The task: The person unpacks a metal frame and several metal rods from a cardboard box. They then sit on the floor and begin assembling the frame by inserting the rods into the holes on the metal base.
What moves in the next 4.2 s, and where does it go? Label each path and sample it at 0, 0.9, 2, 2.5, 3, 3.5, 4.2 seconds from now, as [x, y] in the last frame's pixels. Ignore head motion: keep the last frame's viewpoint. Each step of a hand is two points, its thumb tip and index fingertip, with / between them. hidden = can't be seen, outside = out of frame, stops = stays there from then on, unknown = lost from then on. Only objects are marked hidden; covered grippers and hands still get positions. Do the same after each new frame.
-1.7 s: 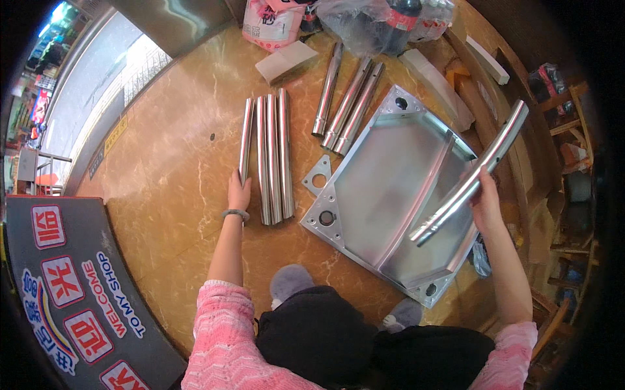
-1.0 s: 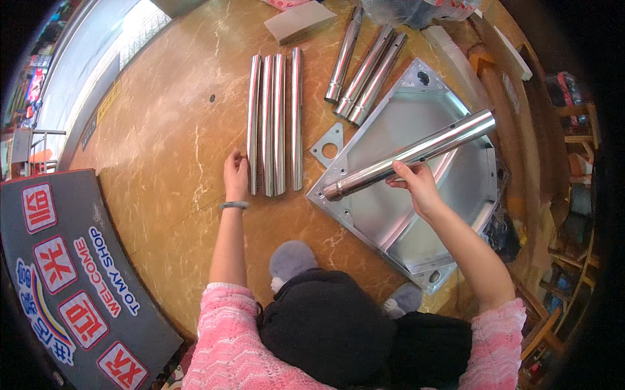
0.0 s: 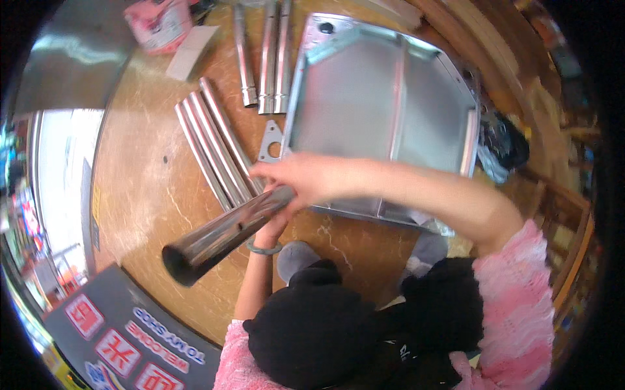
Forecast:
steel leg tube with collar: [244, 222] [340, 203] [292, 220] [282, 221] stops
steel leg tube with collar: [244, 57] [244, 57] [244, 57] [239, 55] [244, 59] [321, 61] [324, 72]
left hand: [299, 202]/[286, 183] [307, 205]/[293, 168] [309, 199]/[298, 180] [294, 210]/[285, 202] [236, 54]/[239, 42] [339, 93]/[330, 41] [384, 100]/[349, 56]
right hand: [284, 210]/[256, 173] [316, 219]/[277, 159] [281, 100]/[279, 92] [240, 85]/[254, 81] [322, 126]/[330, 105] [327, 102]/[321, 64] [301, 88]/[302, 63]

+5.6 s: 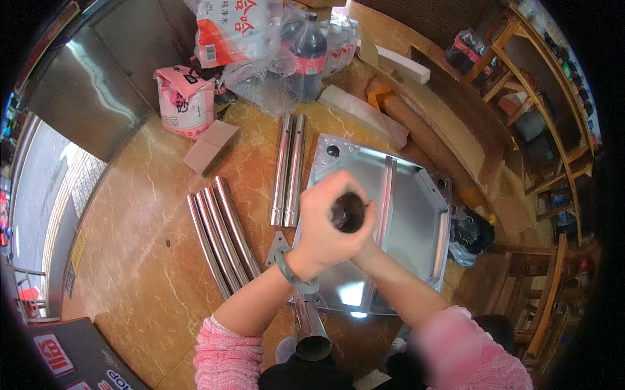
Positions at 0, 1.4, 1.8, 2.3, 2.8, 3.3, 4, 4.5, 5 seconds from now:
steel leg tube with collar: [348, 213] [356, 105] [364, 106] [349, 103] [350, 107] [343, 112] stops
steel leg tube with collar: [282, 169] [282, 169] [284, 167] [279, 159] [278, 133] [475, 191] [505, 166] [488, 163] [477, 164]
left hand: [368, 206]/[358, 204] [278, 210]/[268, 201] [285, 207]/[274, 197] [282, 207]/[279, 196] [285, 222]/[277, 194] [261, 232]/[252, 195] [277, 349]/[284, 344] [279, 360]/[284, 358] [229, 251]/[230, 251]
right hand: [327, 211]/[321, 204] [356, 90]/[359, 85] [360, 90]/[363, 85] [340, 103]/[341, 93] [339, 114]/[348, 100] [428, 205]/[419, 189] [504, 159]/[504, 157] [478, 160]/[478, 161] [457, 177]/[461, 170]

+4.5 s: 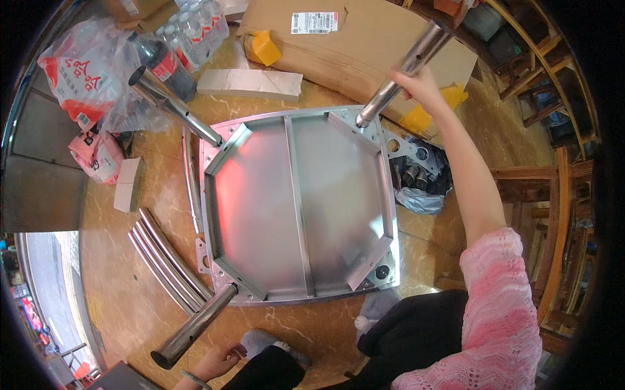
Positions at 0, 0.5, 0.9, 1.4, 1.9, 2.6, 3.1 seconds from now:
steel leg tube with collar: [403, 75] [393, 81] [387, 90] stops
steel leg tube with collar: [190, 180] [190, 180] [190, 171] [65, 102] [491, 306] [450, 286] [443, 294]
left hand: [236, 357]/[242, 354] [167, 271]/[170, 270] [207, 208]/[202, 205] [100, 237]/[82, 209] [381, 349]/[383, 307] [367, 287]/[371, 263] [352, 293]/[361, 275]
right hand: [394, 75]/[399, 77] [378, 107]/[384, 95] [397, 189]/[393, 167] [280, 232]/[255, 135] [505, 293]/[501, 246] [443, 291]/[454, 272] [428, 300]/[436, 280]

